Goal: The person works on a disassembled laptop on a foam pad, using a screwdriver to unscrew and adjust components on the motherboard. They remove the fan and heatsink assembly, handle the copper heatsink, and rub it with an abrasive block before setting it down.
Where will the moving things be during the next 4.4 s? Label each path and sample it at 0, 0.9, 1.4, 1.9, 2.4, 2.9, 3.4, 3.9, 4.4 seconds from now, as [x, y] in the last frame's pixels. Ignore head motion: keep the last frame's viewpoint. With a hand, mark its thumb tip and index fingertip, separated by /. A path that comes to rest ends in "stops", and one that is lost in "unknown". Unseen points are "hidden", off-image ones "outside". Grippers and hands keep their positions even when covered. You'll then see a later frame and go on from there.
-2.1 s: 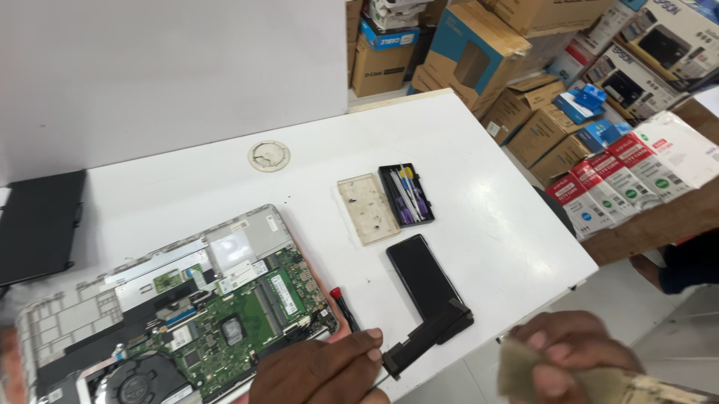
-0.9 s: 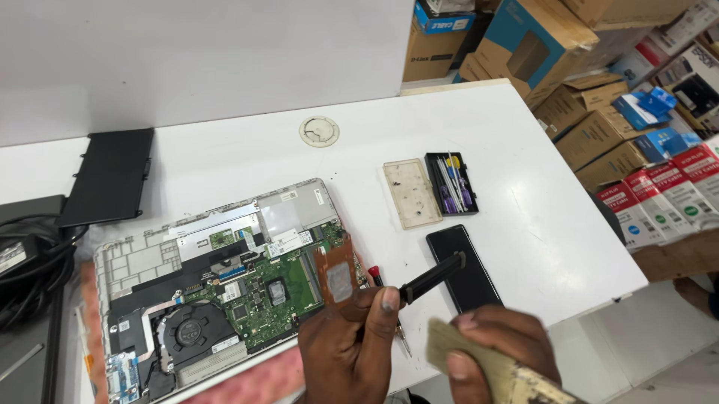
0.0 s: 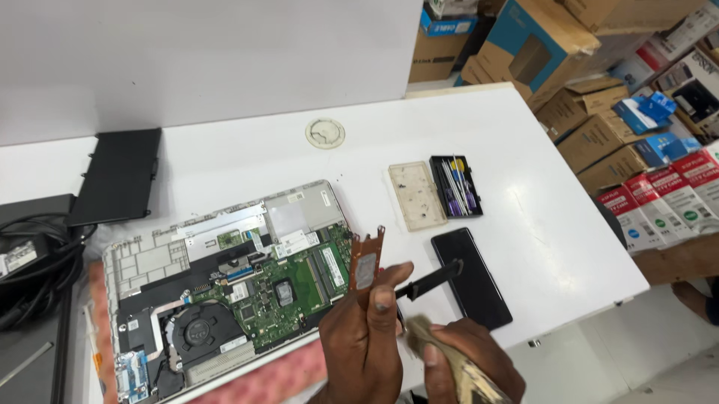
copper heatsink with black heat pipe: [402, 292] [367, 279] [372, 293] [377, 293] [364, 295] [358, 313] [374, 324] [391, 325] [406, 334]
paintbrush with red handle: [476, 384] outside outside outside [478, 302] [439, 283] stops
left hand: [384, 287]/[403, 268] [339, 254]/[375, 278] [355, 260]/[381, 291] [359, 263]/[392, 296] [337, 279]/[376, 288] [330, 296]/[367, 305] [351, 309]/[381, 319] [373, 307]/[396, 326] [395, 316]/[407, 330]
right hand: [433, 341]/[439, 327] [511, 369]/[516, 350] [507, 402]/[512, 376] [521, 376]/[529, 352] [451, 326]/[456, 335] [451, 316]/[464, 310] [466, 333]/[435, 320] [479, 338]/[435, 332] [442, 351]/[433, 339]

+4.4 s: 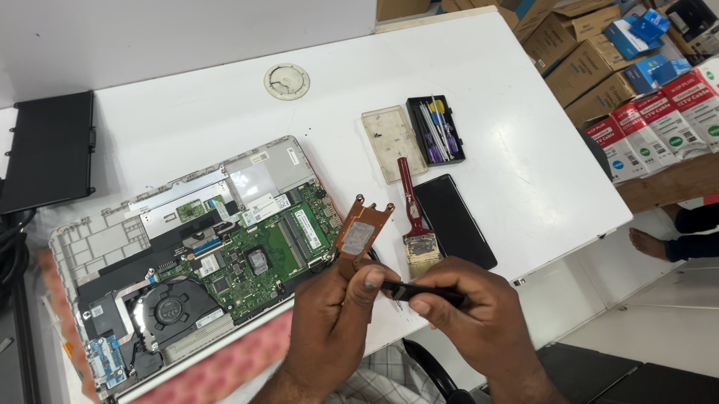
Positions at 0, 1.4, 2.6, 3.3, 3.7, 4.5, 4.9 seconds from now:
copper heatsink with black heat pipe: [389, 287] [334, 244] [465, 267] [483, 197] [501, 213] [495, 222] [495, 222]
left hand: [375, 272]/[389, 284] [388, 270]/[394, 251] [436, 316]/[444, 283] [321, 377]/[317, 367] outside/[325, 403] [301, 371]/[302, 356] [307, 352]/[305, 338]
right hand: [427, 300]/[418, 288] [430, 295]/[427, 276] [486, 269]/[477, 260] [505, 210]/[510, 213] [550, 239]/[549, 237] [565, 355]/[569, 361] outside

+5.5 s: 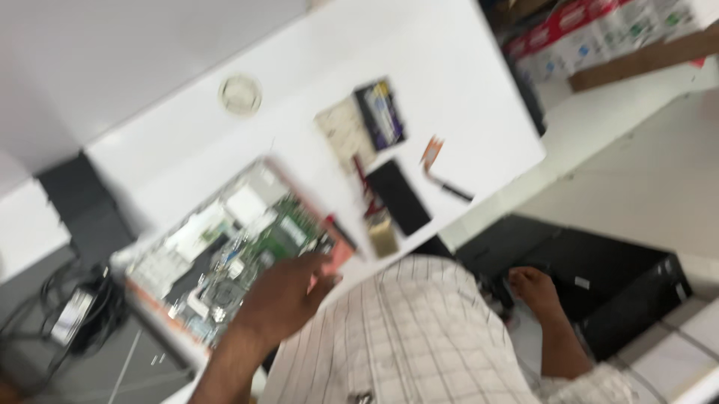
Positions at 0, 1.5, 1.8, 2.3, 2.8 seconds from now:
left hand: [336, 280]/[329, 261] [716, 344]/[688, 324] outside/[703, 371] outside outside
right hand: [510, 254]/[505, 254] outside outside outside outside

